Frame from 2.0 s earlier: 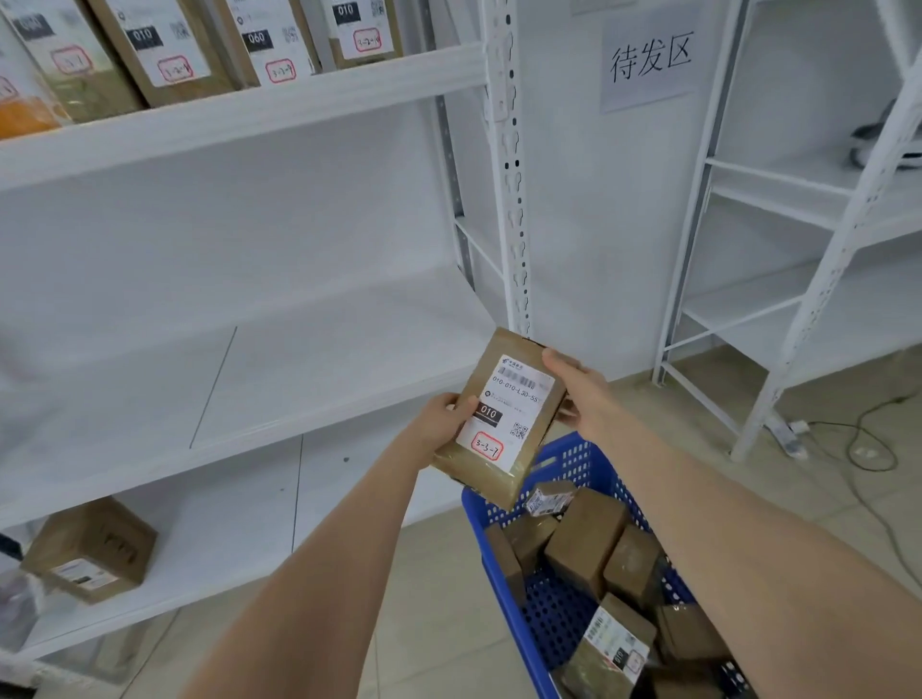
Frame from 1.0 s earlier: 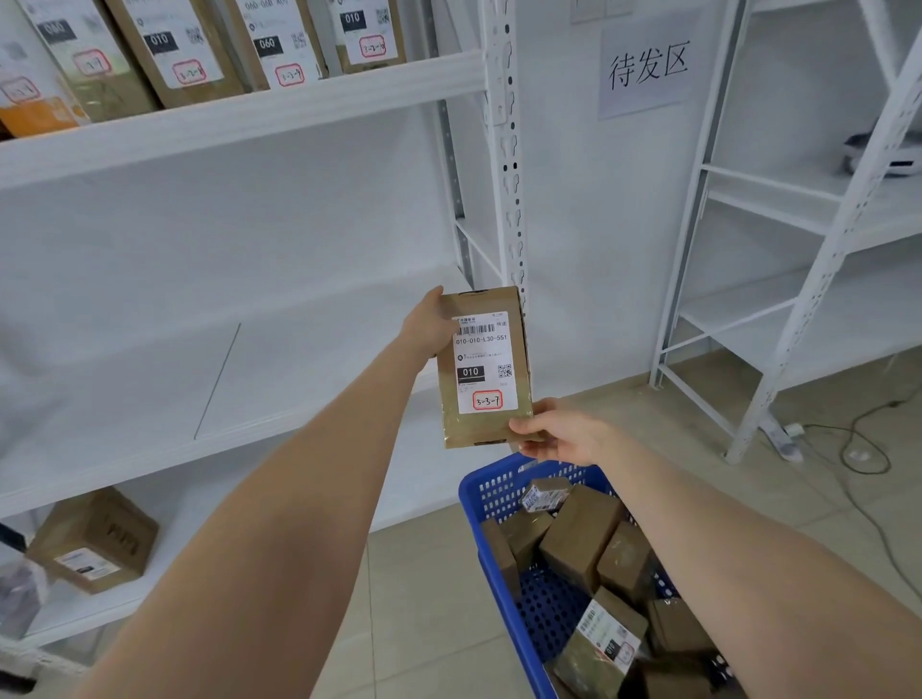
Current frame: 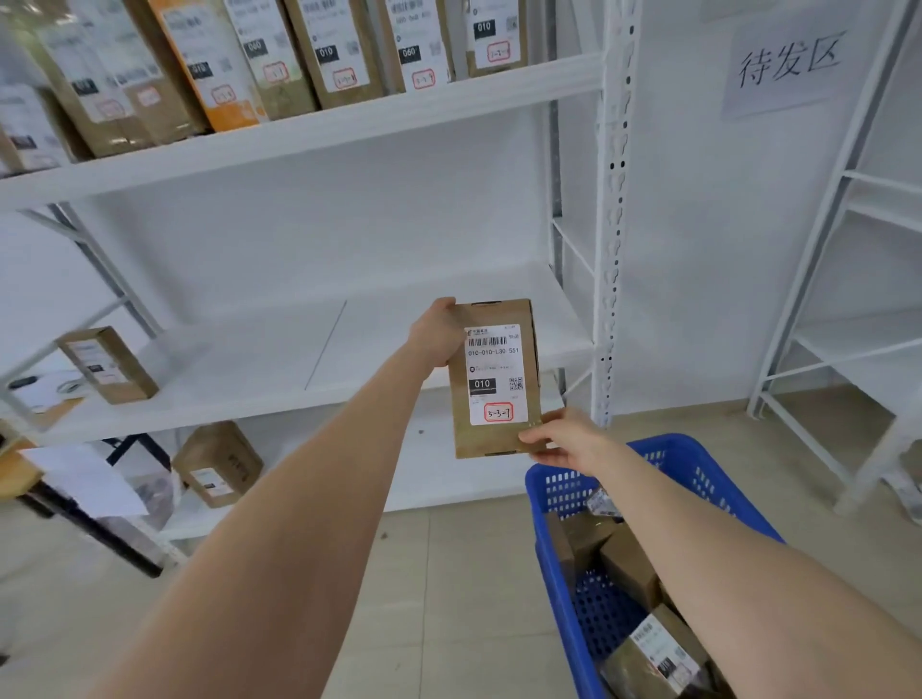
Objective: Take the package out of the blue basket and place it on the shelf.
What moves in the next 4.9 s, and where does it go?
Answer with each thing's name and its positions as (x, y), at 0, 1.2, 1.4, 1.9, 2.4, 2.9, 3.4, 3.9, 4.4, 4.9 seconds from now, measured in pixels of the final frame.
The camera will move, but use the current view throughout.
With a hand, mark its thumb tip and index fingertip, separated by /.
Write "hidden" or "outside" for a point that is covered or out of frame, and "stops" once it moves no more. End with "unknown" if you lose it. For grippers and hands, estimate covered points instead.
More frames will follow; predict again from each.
flat brown box with white label: (494, 378) (270, 347) (268, 339) (335, 323) (376, 330) (379, 336) (371, 334) (379, 327) (386, 315) (384, 313)
left hand: (452, 332)/(452, 299) (211, 309)/(214, 292) (212, 295)/(215, 286) (295, 286)/(291, 273) (336, 299)/(333, 282) (341, 312)/(340, 293) (347, 314)/(352, 285) (350, 309)/(356, 280) (358, 297)/(364, 272) (357, 297)/(364, 268)
right hand: (515, 443)/(527, 425) (266, 374)/(289, 375) (266, 361)/(291, 351) (328, 345)/(348, 335) (380, 350)/(389, 340) (387, 349)/(392, 342) (370, 315)/(369, 283) (386, 307)/(378, 281) (394, 293)/(386, 271) (395, 296)/(387, 266)

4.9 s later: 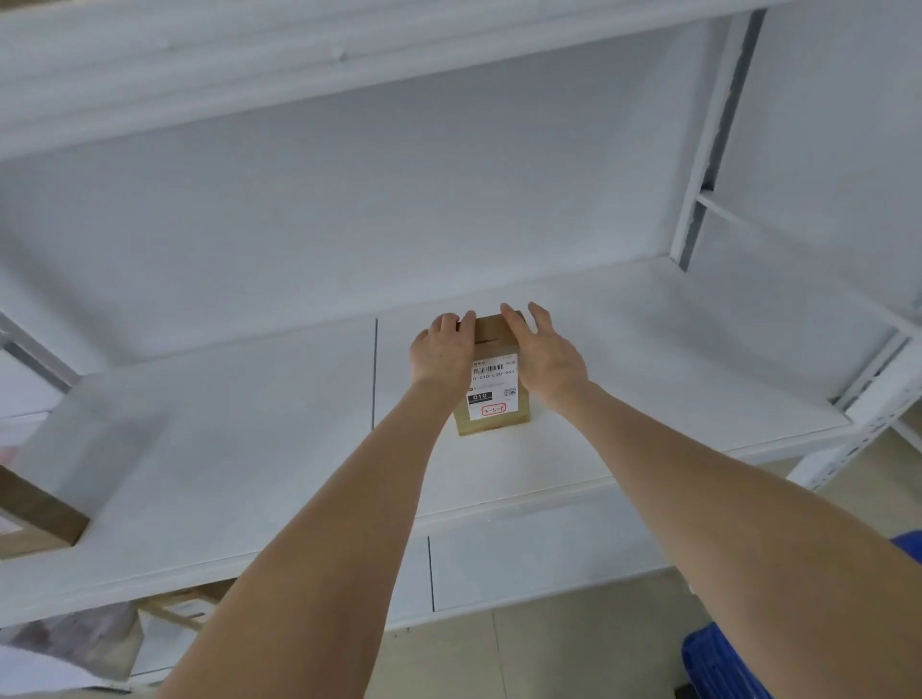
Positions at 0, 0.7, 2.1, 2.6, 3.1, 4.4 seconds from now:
left hand: (460, 362)/(466, 308) (657, 428)/(679, 386) outside outside outside outside
right hand: (531, 359)/(508, 303) (724, 470)/(734, 394) outside outside outside outside

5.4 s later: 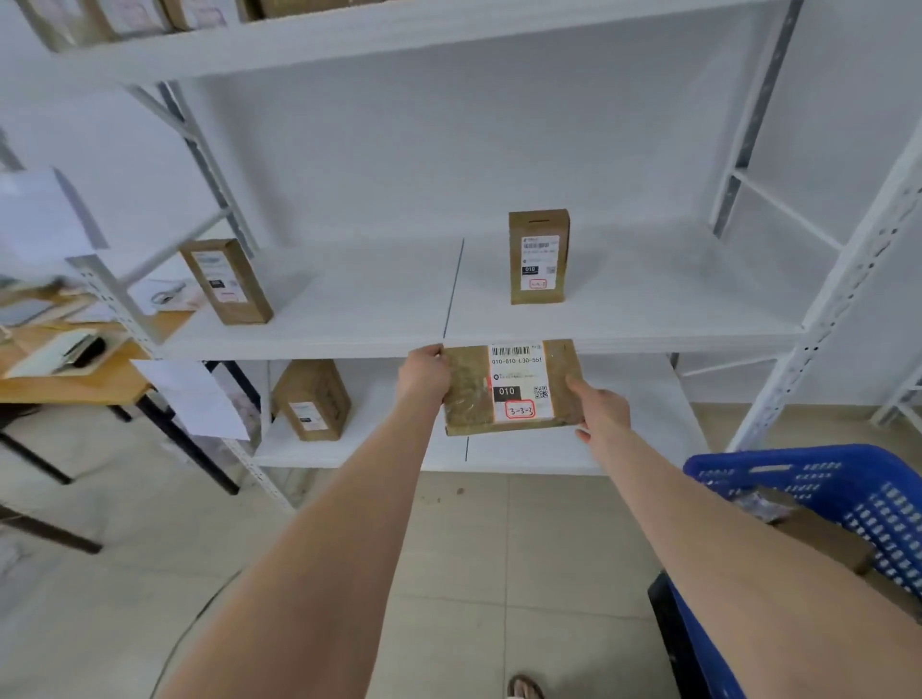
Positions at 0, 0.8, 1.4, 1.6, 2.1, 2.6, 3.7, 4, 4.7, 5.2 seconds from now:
wide tape-wrapped brown box: (510, 386) (393, 317) (404, 319) (403, 320) (397, 314) (397, 304) (383, 290) stops
left hand: (440, 356)/(443, 345) (337, 275)/(332, 277) (344, 292)/(346, 287) (341, 293)/(347, 288) (358, 314)/(364, 280) (360, 303)/(368, 272) (423, 290)/(439, 266) (539, 360)/(565, 336) (830, 585)/(844, 563) (845, 575)/(833, 561)
right hand: (567, 375)/(575, 394) (415, 302)/(422, 299) (415, 310)/(421, 309) (414, 311)/(420, 310) (397, 316)/(390, 284) (396, 298)/(389, 270) (454, 304)/(459, 269) (574, 386)/(595, 346) (870, 643)/outside (865, 605)/(902, 618)

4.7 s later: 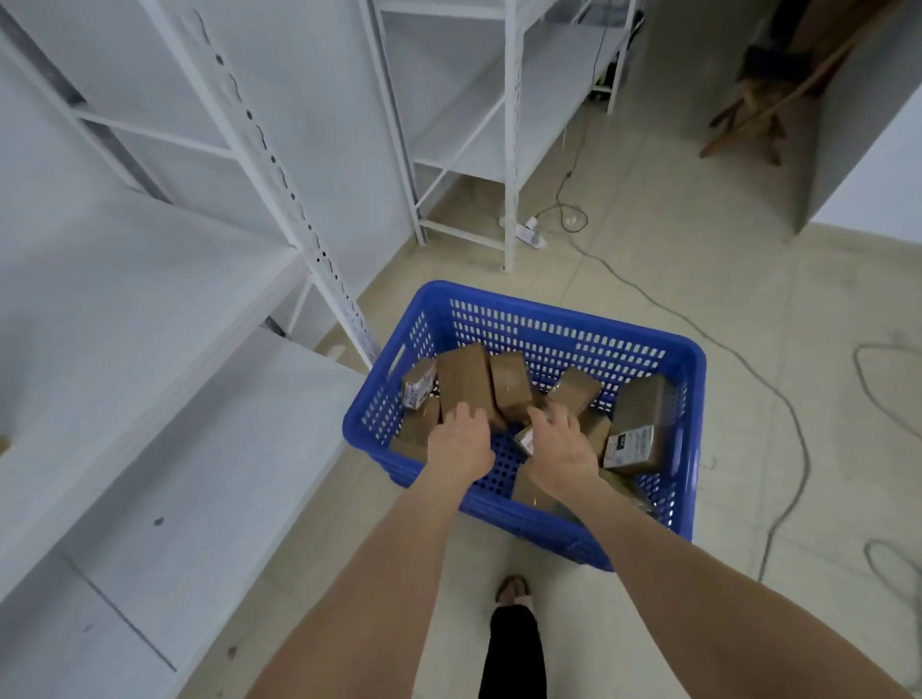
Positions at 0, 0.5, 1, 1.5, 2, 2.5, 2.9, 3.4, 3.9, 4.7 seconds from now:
small taped brown box: (511, 385) (511, 385) (510, 383) (515, 391) (510, 359) (490, 319) (490, 325) (445, 356) (445, 348) (452, 353)
left hand: (487, 446)/(479, 417) (489, 389)/(478, 384) (504, 389)/(506, 389) (510, 369)/(507, 346) (507, 326)/(484, 333) (491, 306)/(448, 313) (495, 350)/(439, 293) (457, 373)/(403, 352) (410, 319)/(379, 327) (450, 322)/(383, 296)
right hand: (530, 456)/(532, 404) (509, 394)/(524, 377) (512, 395)/(518, 397) (522, 403)/(527, 406) (527, 364)/(532, 369) (521, 325)/(522, 320) (541, 256)/(519, 325) (498, 298)/(483, 332) (499, 328)/(496, 339) (494, 319)/(488, 312)

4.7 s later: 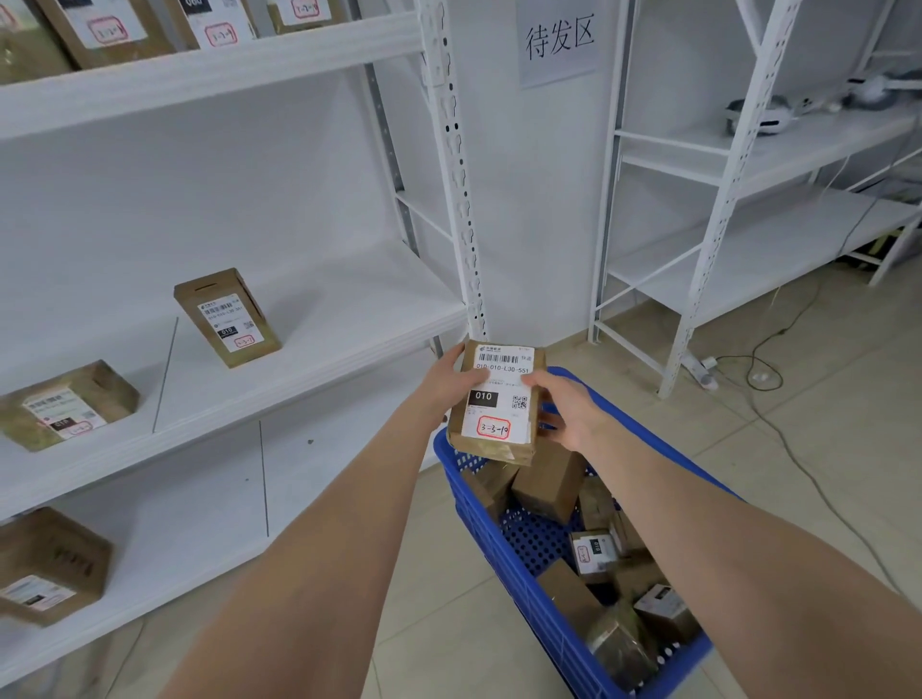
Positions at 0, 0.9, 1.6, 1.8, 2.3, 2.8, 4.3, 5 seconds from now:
small taped brown box: (497, 401) (461, 412) (349, 412) (351, 413) (398, 340) (417, 300) (409, 287) (406, 281)
left hand: (488, 372)/(465, 344) (423, 398)/(405, 371) (277, 401)/(264, 373) (279, 400)/(268, 373) (352, 318)/(343, 299) (386, 277)/(376, 261) (394, 286)/(385, 255) (391, 282)/(381, 253)
right hand: (520, 385)/(526, 383) (470, 396)/(475, 389) (334, 397)/(343, 388) (332, 394)/(338, 386) (397, 309)/(399, 300) (429, 275)/(424, 249) (410, 277)/(404, 252) (408, 275)/(402, 248)

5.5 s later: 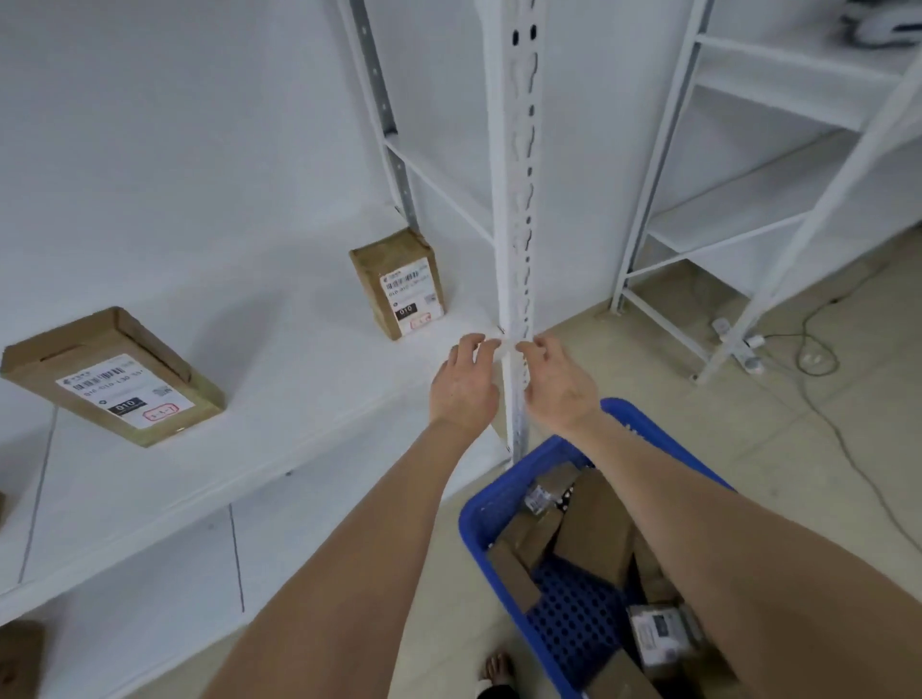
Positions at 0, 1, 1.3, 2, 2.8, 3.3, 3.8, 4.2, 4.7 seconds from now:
large brown cardboard box: (596, 526) (602, 526) (594, 527) (629, 546) (660, 588) (655, 628) (635, 623) (635, 645) (614, 580)
left hand: (480, 381)/(493, 336) (599, 564)/(584, 550) (593, 557)/(562, 548) (660, 538)/(622, 512) (823, 675)/(684, 607) outside/(808, 603) (879, 690)/(833, 629) (809, 661)/(806, 631) (648, 672)/(652, 655)
right hand: (534, 381)/(521, 342) (621, 577)/(644, 569) (608, 572)/(624, 563) (693, 537)/(686, 571) (884, 646)/(806, 583) outside/(791, 649) (899, 694)/(827, 678) (836, 664)/(782, 693) (705, 638)/(702, 654)

